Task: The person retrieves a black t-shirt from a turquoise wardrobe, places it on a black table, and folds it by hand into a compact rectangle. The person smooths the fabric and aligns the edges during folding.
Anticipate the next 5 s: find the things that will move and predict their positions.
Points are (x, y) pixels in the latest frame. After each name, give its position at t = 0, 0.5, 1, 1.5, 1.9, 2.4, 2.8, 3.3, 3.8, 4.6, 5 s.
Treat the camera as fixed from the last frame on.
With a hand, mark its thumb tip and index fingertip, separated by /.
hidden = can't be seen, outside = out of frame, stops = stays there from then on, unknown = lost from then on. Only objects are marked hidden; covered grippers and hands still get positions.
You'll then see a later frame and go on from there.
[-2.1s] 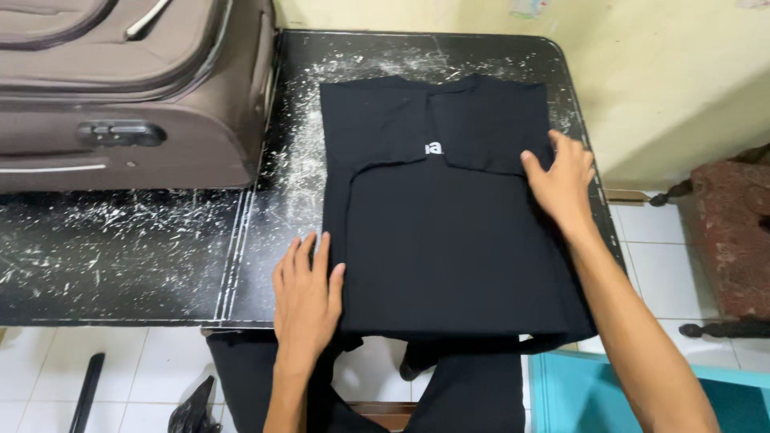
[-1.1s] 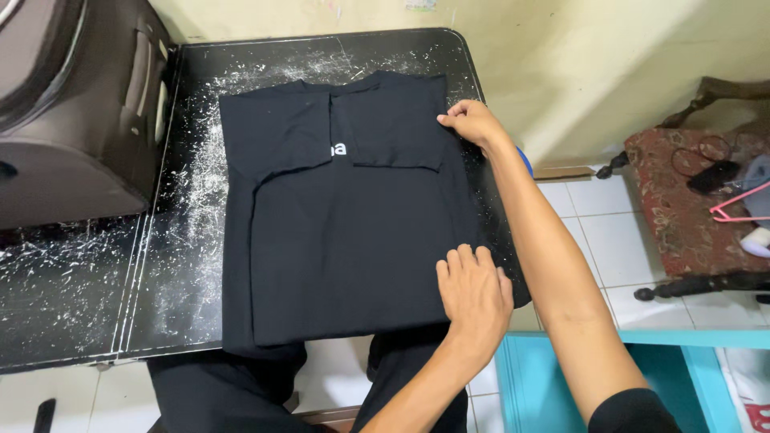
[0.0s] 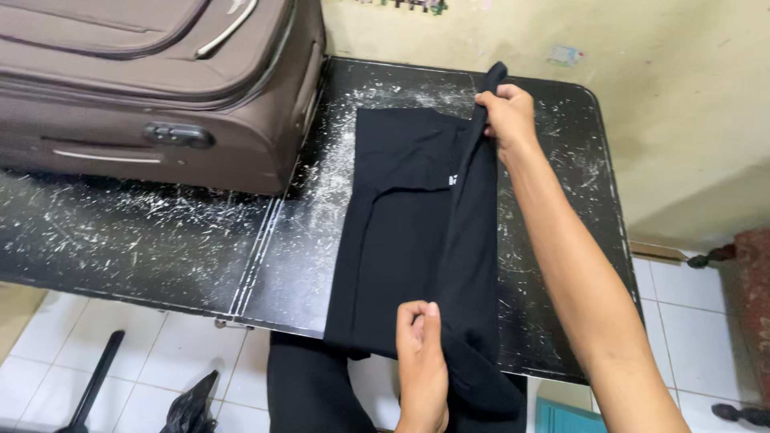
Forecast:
black t-shirt: (423, 238) (407, 246) (402, 239) (399, 238) (399, 234) (397, 233) (396, 239) (395, 230) (408, 235) (403, 232) (400, 232)
left hand: (430, 311)/(438, 314) (348, 323)/(357, 325) (355, 333)/(341, 325) (315, 337)/(317, 325) (330, 338)/(327, 344) (326, 342)/(325, 344) (328, 351)/(327, 357) (326, 357)/(312, 348) (377, 177)/(348, 179) (369, 153)/(353, 164) (362, 150)/(351, 161)
right hand: (479, 95)/(481, 96) (377, 122)/(388, 118) (361, 160)/(366, 141) (357, 172)/(361, 146) (357, 173)/(360, 147) (362, 194)/(344, 174) (342, 252)/(338, 246) (392, 176)/(389, 153) (455, 152)/(468, 161) (443, 200)/(464, 206) (444, 223)/(465, 228)

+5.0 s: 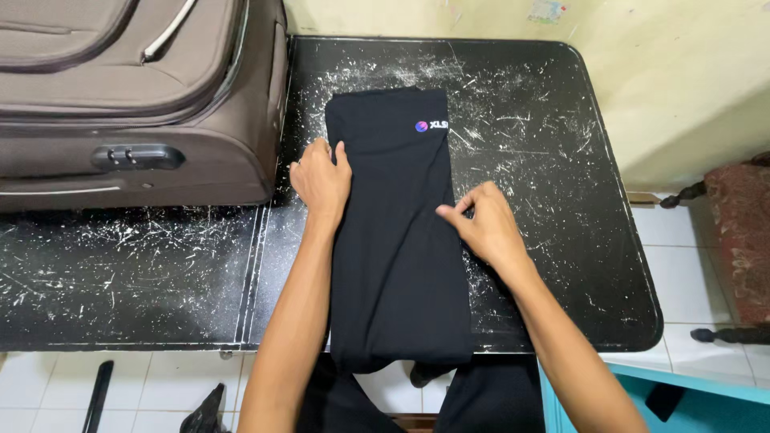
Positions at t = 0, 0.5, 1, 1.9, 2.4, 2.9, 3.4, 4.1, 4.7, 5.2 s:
left hand: (341, 144)/(330, 157) (337, 145)/(328, 156) (343, 140)/(327, 159) (341, 139)/(329, 154) (339, 142)/(327, 156) (336, 146)/(326, 156) (341, 145)/(327, 155) (382, 178)/(372, 151) (387, 335)/(381, 293) (371, 378)/(347, 369)
right hand: (441, 213)/(464, 214) (444, 218)/(458, 217) (452, 182)/(463, 185) (445, 164)/(466, 173) (462, 258)/(475, 262) (460, 274)/(476, 278) (384, 203)/(385, 162) (405, 170)/(422, 133) (401, 175)/(410, 138) (449, 235)/(458, 197)

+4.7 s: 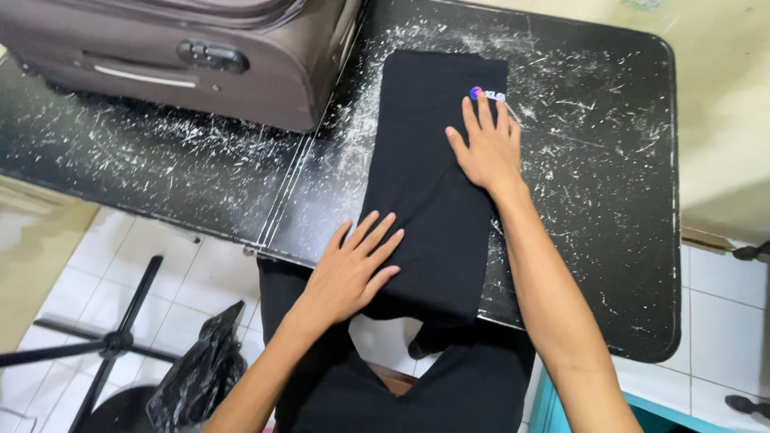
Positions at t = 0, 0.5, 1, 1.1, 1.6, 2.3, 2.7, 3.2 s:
left hand: (397, 268)/(401, 229) (372, 307)/(353, 293) (364, 291)/(358, 290) (364, 290)/(361, 290) (367, 291)/(360, 283) (373, 254)/(362, 242) (428, 120)/(413, 88) (443, 90)/(433, 56)
right hand: (451, 133)/(469, 100) (481, 193)/(501, 163) (462, 324)/(478, 315) (461, 316)/(470, 317) (480, 328)/(484, 322) (486, 302)/(491, 291) (452, 138)/(465, 100) (470, 100)/(488, 66)

